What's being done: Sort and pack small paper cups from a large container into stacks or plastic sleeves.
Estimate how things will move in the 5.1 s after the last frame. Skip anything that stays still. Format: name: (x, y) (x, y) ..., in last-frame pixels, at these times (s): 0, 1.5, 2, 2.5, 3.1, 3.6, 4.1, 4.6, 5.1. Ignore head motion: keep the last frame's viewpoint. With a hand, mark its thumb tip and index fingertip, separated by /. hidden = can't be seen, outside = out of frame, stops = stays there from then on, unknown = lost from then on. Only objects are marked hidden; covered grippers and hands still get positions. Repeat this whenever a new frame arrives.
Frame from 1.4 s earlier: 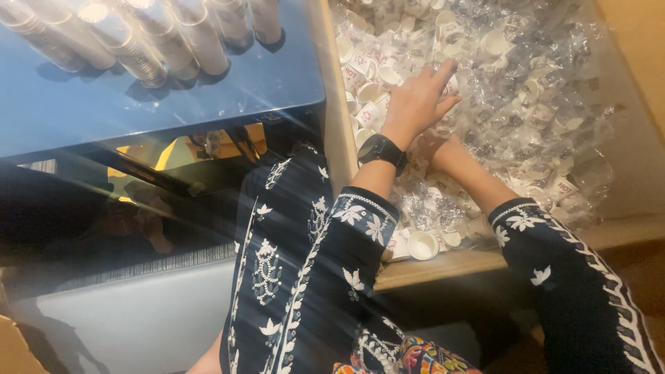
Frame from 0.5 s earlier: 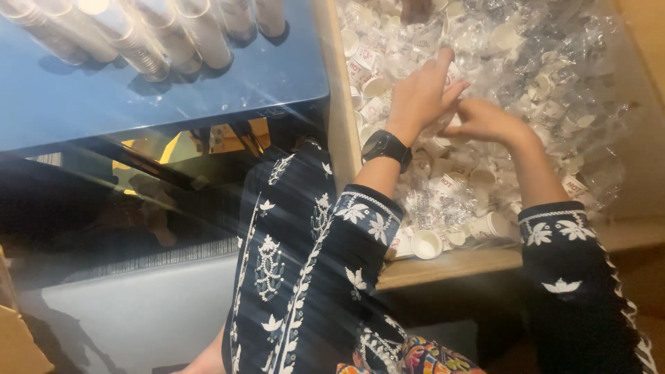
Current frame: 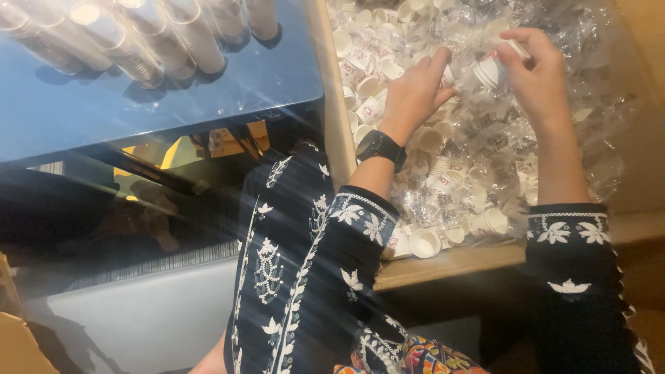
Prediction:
stack of white paper cups: (447, 76) (440, 79) (454, 91) (478, 76) (490, 62) (483, 67) (371, 140) (368, 131) (448, 125)
small white paper cup: (490, 71) (474, 95) hidden hidden hidden hidden hidden hidden hidden
left hand: (456, 88)/(446, 55) (431, 91)/(431, 62) (443, 113)/(444, 74) (451, 97)/(449, 40) (428, 190)/(455, 174) (313, 170)/(325, 163) (384, 180)/(398, 169) (405, 177)/(414, 165) (418, 143)/(427, 110)
right hand: (501, 51)/(503, 35) (460, 99)/(476, 100) (441, 106)/(445, 68) (466, 78)/(466, 63) (477, 61)/(483, 44) (477, 65)/(497, 49) (369, 158)/(361, 140) (368, 152)/(368, 144) (435, 139)/(426, 116)

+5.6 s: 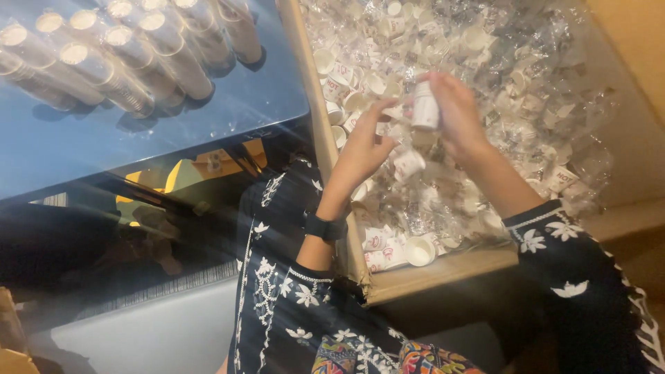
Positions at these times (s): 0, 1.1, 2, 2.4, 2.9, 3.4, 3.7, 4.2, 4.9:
stack of white paper cups: (425, 107) (392, 119) (395, 126) (396, 128) (395, 124) (392, 120) (393, 122) (393, 123) (387, 122)
small white paper cup: hidden hidden hidden (406, 167) (412, 100) hidden hidden hidden hidden
left hand: (393, 140)/(393, 98) (402, 122)/(385, 96) (408, 132)/(392, 106) (408, 133)/(391, 104) (408, 134)/(378, 92) (403, 129)/(391, 95) (405, 130)/(392, 97) (403, 132)/(391, 94) (403, 129)/(366, 79)
right hand: (435, 76)/(419, 80) (421, 173)/(412, 153) (395, 189)/(384, 180) (404, 179)/(407, 175) (433, 87)/(422, 64) (415, 102)/(403, 94) (366, 172)/(353, 161) (366, 142)/(366, 139) (401, 98)/(391, 91)

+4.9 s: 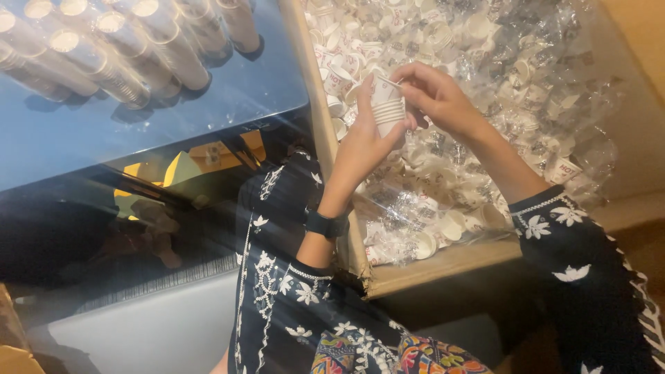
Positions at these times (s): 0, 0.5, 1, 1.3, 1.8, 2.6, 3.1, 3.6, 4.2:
stack of white paper cups: (389, 115) (383, 111) (386, 115) (388, 117) (388, 117) (396, 131) (390, 123) (386, 112) (389, 117)
small white paper cup: hidden hidden hidden hidden (412, 116) (393, 107) (390, 103) hidden hidden
left hand: (404, 123)/(367, 72) (397, 116)/(377, 91) (402, 120)/(380, 94) (404, 124)/(384, 95) (405, 123)/(387, 97) (414, 145)/(370, 86) (412, 126)/(371, 74) (403, 116)/(381, 95) (407, 123)/(380, 96)
right hand: (403, 91)/(392, 84) (417, 76)/(401, 75) (383, 184)/(367, 179) (376, 190)/(365, 180) (403, 127)/(392, 111) (392, 100)/(391, 115) (398, 95)/(403, 117) (407, 87)/(385, 97) (390, 166)/(387, 165)

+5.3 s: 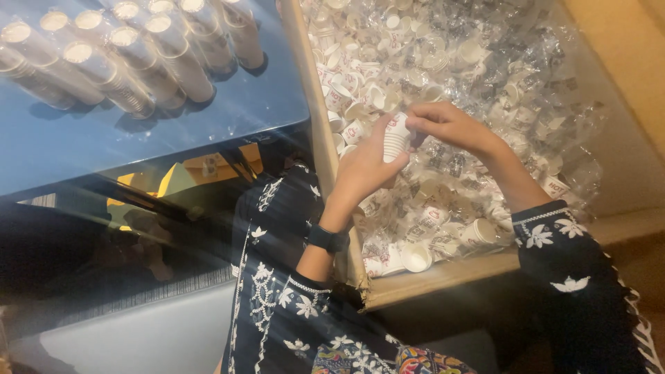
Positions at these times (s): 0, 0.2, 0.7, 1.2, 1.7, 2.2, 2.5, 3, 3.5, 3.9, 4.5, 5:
stack of white paper cups: (396, 145) (399, 152) (397, 153) (401, 151) (400, 152) (397, 159) (398, 149) (384, 128) (392, 138) stops
small white paper cup: hidden hidden hidden hidden (413, 131) (401, 145) (405, 134) hidden hidden hidden hidden hidden
small white paper cup: hidden hidden hidden hidden hidden hidden hidden hidden hidden (426, 92) (392, 115) hidden
left hand: (407, 155)/(388, 113) (411, 166)/(397, 118) (408, 165)/(389, 138) (412, 163)/(397, 135) (409, 163)/(392, 136) (408, 171)/(375, 115) (406, 161)/(397, 106) (402, 130)/(381, 104) (410, 143)/(391, 114) (410, 146)/(389, 118) (407, 134)/(386, 109) (410, 138)/(388, 110)
right hand: (409, 120)/(406, 131) (407, 136)/(405, 148) (392, 153)/(387, 143) (407, 138)/(405, 132) (411, 127)/(419, 125) (402, 132)/(396, 141) (401, 124)/(394, 124) (382, 153)/(382, 159) (392, 160)/(388, 151) (438, 83)/(431, 71) (410, 100)/(400, 105) (383, 169)/(378, 158)

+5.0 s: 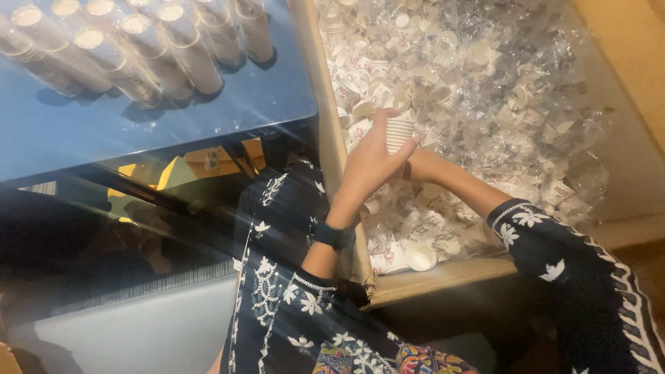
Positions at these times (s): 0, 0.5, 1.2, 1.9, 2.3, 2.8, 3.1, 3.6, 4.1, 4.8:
stack of white paper cups: (399, 135) (400, 137) (405, 153) (387, 133) (410, 149) (415, 182) (413, 182) (416, 183) (425, 182) (399, 166)
small white paper cup: (421, 257) (421, 257) (421, 257) (421, 257) (421, 257) (422, 216) (422, 192) (423, 152) (431, 161) hidden
left hand: (417, 139)/(396, 110) (418, 141)/(398, 113) (419, 164)/(395, 114) (398, 118)/(383, 111) (426, 155)/(410, 113) (428, 200)/(412, 145) (425, 201)/(409, 146) (431, 203)/(413, 146) (432, 209)/(407, 141) (423, 185)/(382, 132)
right hand: (387, 169)/(382, 159) (403, 140)/(403, 135) (408, 141)/(409, 150) (399, 195)/(398, 150) (418, 195)/(418, 171) (425, 233)/(425, 231) (412, 225)/(407, 212) (427, 168)/(421, 156) (431, 151)/(420, 151) (414, 165)/(416, 165)

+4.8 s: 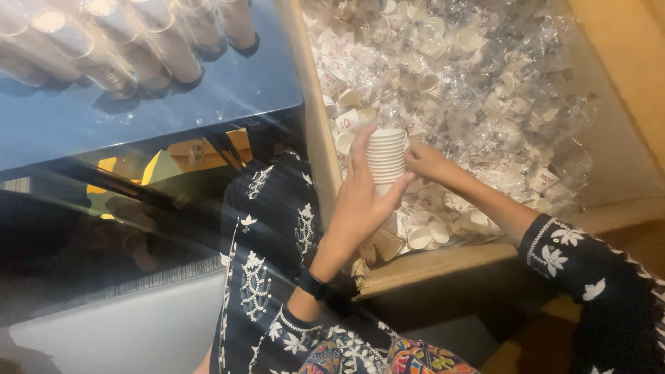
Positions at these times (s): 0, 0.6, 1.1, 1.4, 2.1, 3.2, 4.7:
stack of white paper cups: (387, 159) (389, 159) (400, 176) (404, 183) (402, 180) (406, 183) (402, 177)
small white paper cup: hidden (414, 103) (426, 135) (410, 149) hidden hidden hidden
left hand: (411, 179)/(369, 123) (411, 178)/(373, 118) (412, 196)/(378, 128) (414, 207)/(382, 129) (406, 199)/(398, 145) (406, 203)/(403, 149) (409, 198)/(402, 139)
right hand: (402, 155)/(404, 154) (429, 103)/(428, 108) (436, 104)/(436, 110) (420, 117)/(420, 121) (394, 136)/(391, 126) (394, 152)/(394, 151) (412, 131)/(405, 144)

